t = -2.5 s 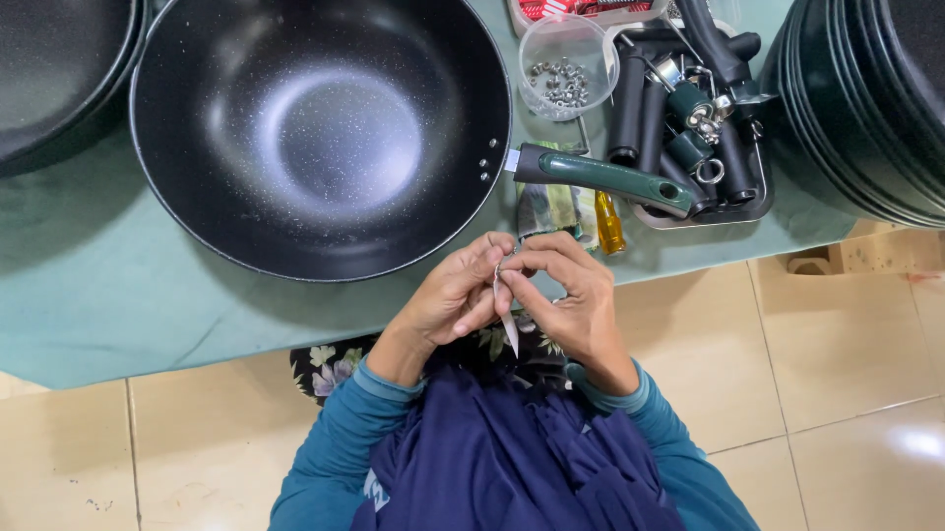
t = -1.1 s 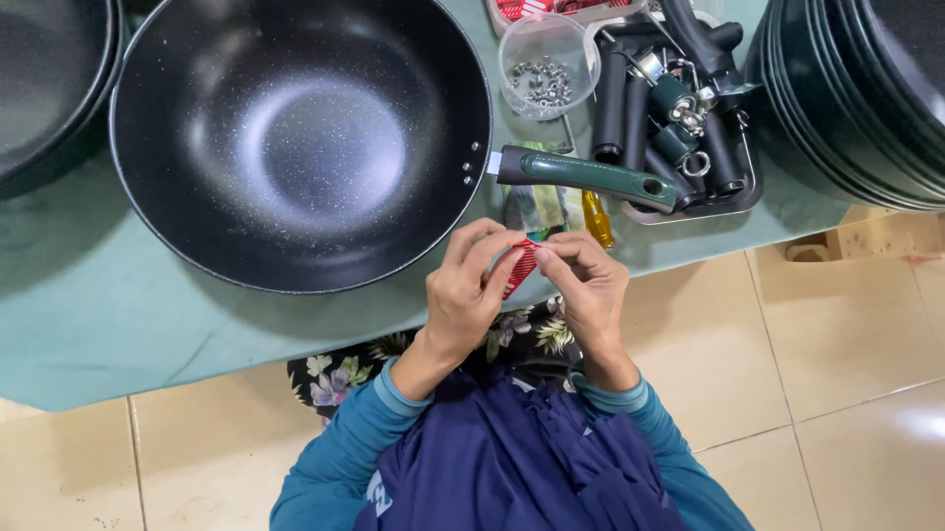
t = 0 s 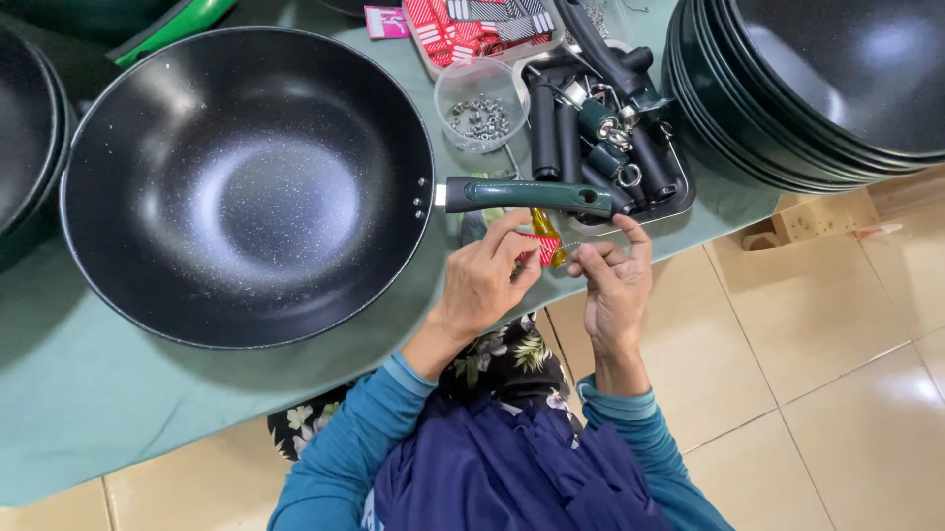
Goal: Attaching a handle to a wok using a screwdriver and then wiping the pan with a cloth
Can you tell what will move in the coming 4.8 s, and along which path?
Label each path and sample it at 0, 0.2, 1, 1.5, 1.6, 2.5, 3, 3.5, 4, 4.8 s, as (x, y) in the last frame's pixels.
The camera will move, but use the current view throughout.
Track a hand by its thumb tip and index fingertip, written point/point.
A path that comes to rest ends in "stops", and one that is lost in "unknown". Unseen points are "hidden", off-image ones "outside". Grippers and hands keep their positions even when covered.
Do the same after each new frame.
red striped hang tag with chain: (539, 249) (542, 240) (556, 298) (553, 301) (553, 304) hidden hidden (570, 274) (574, 277) hidden
left hand: (533, 246)/(530, 246) (528, 245)/(526, 243) (547, 304)/(543, 304) (555, 302)/(546, 303) (559, 300)/(549, 301) (564, 289)/(557, 294) (563, 287)/(556, 292) (568, 288)/(564, 292) stops
right hand: (585, 248)/(618, 220) (590, 229)/(616, 191) (584, 267)/(600, 232) (576, 267)/(589, 221) (575, 266)/(592, 219) (577, 263)/(604, 222) (571, 264)/(586, 222) (577, 288)/(575, 227) (574, 270)/(579, 240) (570, 265)/(581, 261)

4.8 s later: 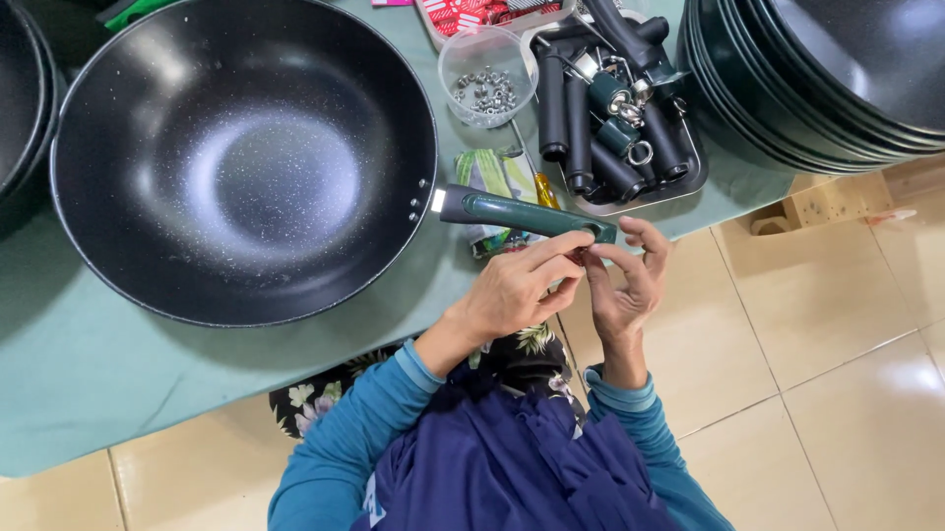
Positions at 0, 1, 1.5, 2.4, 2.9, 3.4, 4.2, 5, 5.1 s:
left hand: (578, 273)/(576, 274) (577, 271)/(580, 268) (570, 268)/(573, 267) (579, 246)/(582, 234) (573, 240)/(596, 230) (572, 247)/(605, 224) (575, 247)/(613, 210) (569, 253)/(589, 209) (568, 256)/(587, 209)
right hand: (581, 250)/(593, 246) (581, 238)/(591, 238) (582, 236)/(590, 231) (589, 228)/(591, 231) (590, 237)/(614, 225) (583, 249)/(617, 233) (584, 246)/(610, 239) (580, 250)/(616, 228) (579, 250)/(620, 225)

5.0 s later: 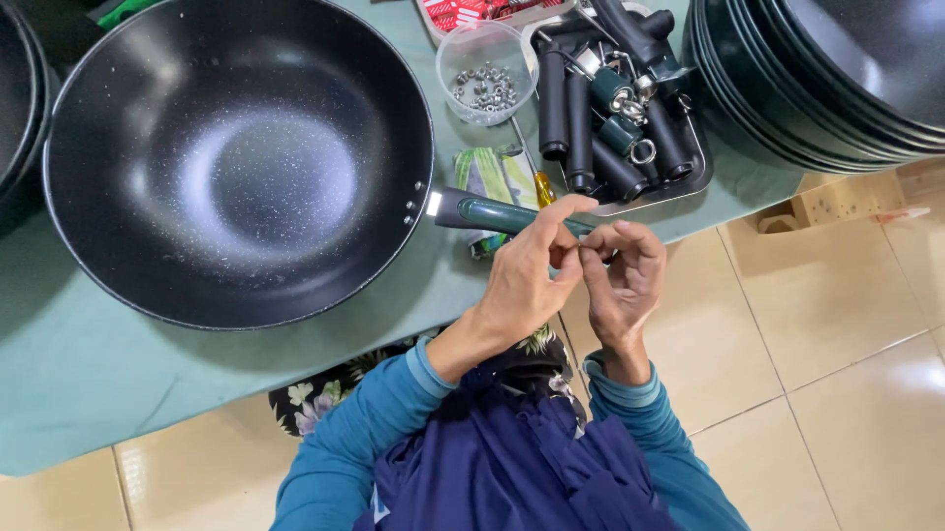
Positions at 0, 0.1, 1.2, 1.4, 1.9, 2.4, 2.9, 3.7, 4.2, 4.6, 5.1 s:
left hand: (569, 248)/(589, 202) (568, 251)/(587, 202) (569, 253)/(577, 195) (569, 249)/(588, 197) (567, 250)/(584, 193) (567, 248)/(590, 188) (569, 254)/(591, 182) (574, 249)/(596, 195) (579, 246)/(613, 207) (586, 250)/(579, 243) (580, 241)/(578, 241)
right hand: (581, 245)/(618, 222) (580, 245)/(622, 219) (583, 245)/(642, 221) (583, 245)/(642, 226) (579, 245)/(642, 226) (581, 246)/(638, 231) (581, 244)/(628, 235) (583, 245)/(638, 208) (590, 242)/(643, 193) (590, 245)/(657, 196) (589, 242)/(654, 188)

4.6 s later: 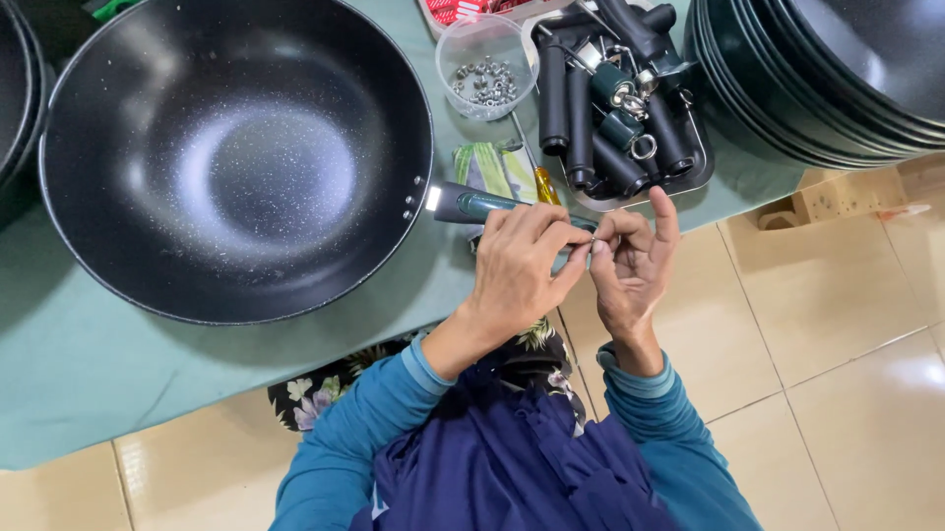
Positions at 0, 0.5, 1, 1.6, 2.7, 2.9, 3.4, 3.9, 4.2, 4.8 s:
black wok with green handle: (238, 155) (238, 155) (238, 155) (238, 155) (223, 163) (220, 166) (205, 179) (225, 168) stops
green patterned cloth: (493, 177) (493, 177) (493, 177) (493, 177) (452, 273) (555, 253) (420, 192) (523, 222) (434, 200) (477, 215)
left hand: (589, 246)/(582, 239) (582, 237)/(581, 237) (581, 234)/(577, 232) (524, 220)/(517, 218) (435, 225)/(441, 222) (447, 223)/(459, 223) (460, 226)/(462, 218) (456, 233)/(461, 220) stops
right hand: (592, 241)/(661, 192) (591, 238)/(657, 183) (594, 236)/(665, 176) (635, 219)/(638, 198) (497, 305)/(453, 271) (594, 303)/(570, 264) (446, 230)/(421, 203) (547, 258)/(517, 218) (469, 231)/(431, 210) (501, 256)/(459, 200)

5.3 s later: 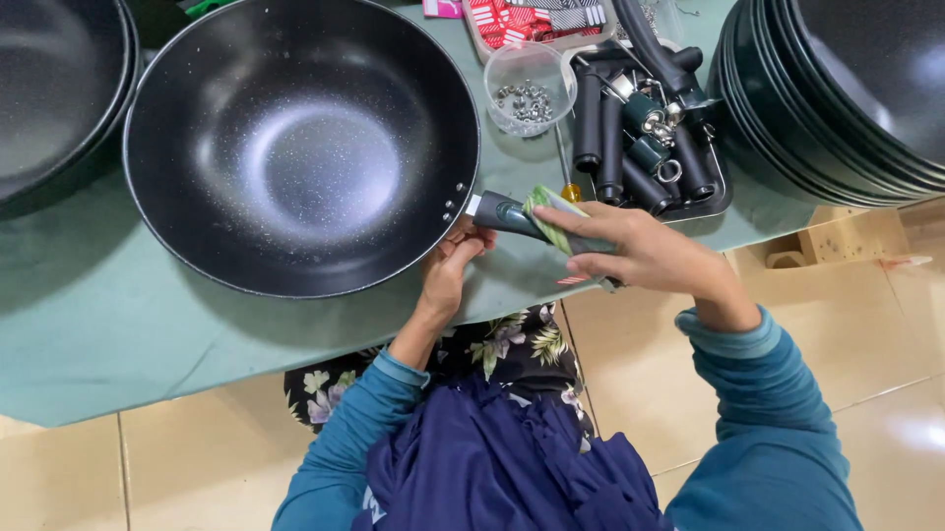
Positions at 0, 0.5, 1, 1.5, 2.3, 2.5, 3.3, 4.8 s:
black wok with green handle: (303, 146) (302, 143) (304, 143) (301, 145) (303, 146) (306, 144) (299, 151) (325, 164)
green patterned cloth: (557, 221) (534, 217) (495, 205) (533, 210) (504, 196) (495, 203) (515, 218) (346, 258)
left hand: (482, 237)/(489, 230) (483, 237)/(488, 234) (482, 239)/(488, 238) (482, 239)/(489, 233) (482, 241)/(490, 230) (484, 240)/(488, 234) (480, 243)/(483, 231) (236, 361)/(237, 319)
right hand: (568, 267)/(537, 215) (525, 238)/(489, 182) (506, 232)/(468, 210) (548, 253)/(506, 213) (513, 245)/(483, 197) (515, 226)/(464, 210) (523, 254)/(490, 222) (363, 281)/(346, 264)

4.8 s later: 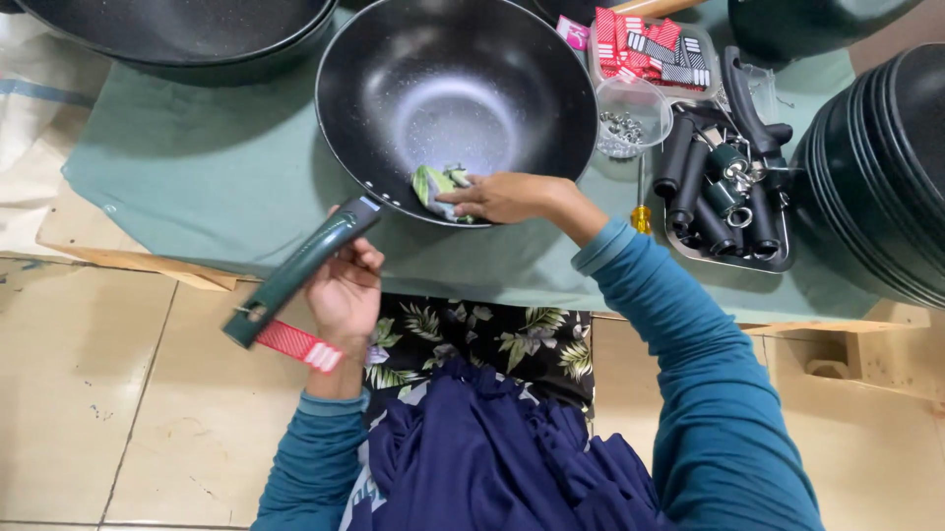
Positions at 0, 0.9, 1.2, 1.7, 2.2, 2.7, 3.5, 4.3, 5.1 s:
black wok with green handle: (456, 106) (477, 129) (479, 125) (480, 129) (477, 128) (480, 125) (476, 121) (480, 113) (480, 114)
green patterned cloth: (442, 190) (469, 147) (434, 107) (401, 47) (437, 47) (539, 180) (502, 138) (550, 81) (511, 174)
left hand: (325, 243)/(335, 213) (291, 89)/(281, 79) (292, 86)/(280, 70) (293, 92)/(284, 75) (288, 95)/(281, 75) (294, 97)/(284, 80) (291, 95)/(282, 78) (295, 85)/(285, 68) (295, 85)/(286, 70)
right hand: (448, 214)/(434, 202) (479, 150)/(455, 138) (430, 128)/(420, 99) (411, 62)/(389, 40) (446, 67)/(434, 61) (539, 175)/(536, 169) (493, 137)/(489, 131) (545, 103)/(546, 96) (510, 170)/(505, 152)

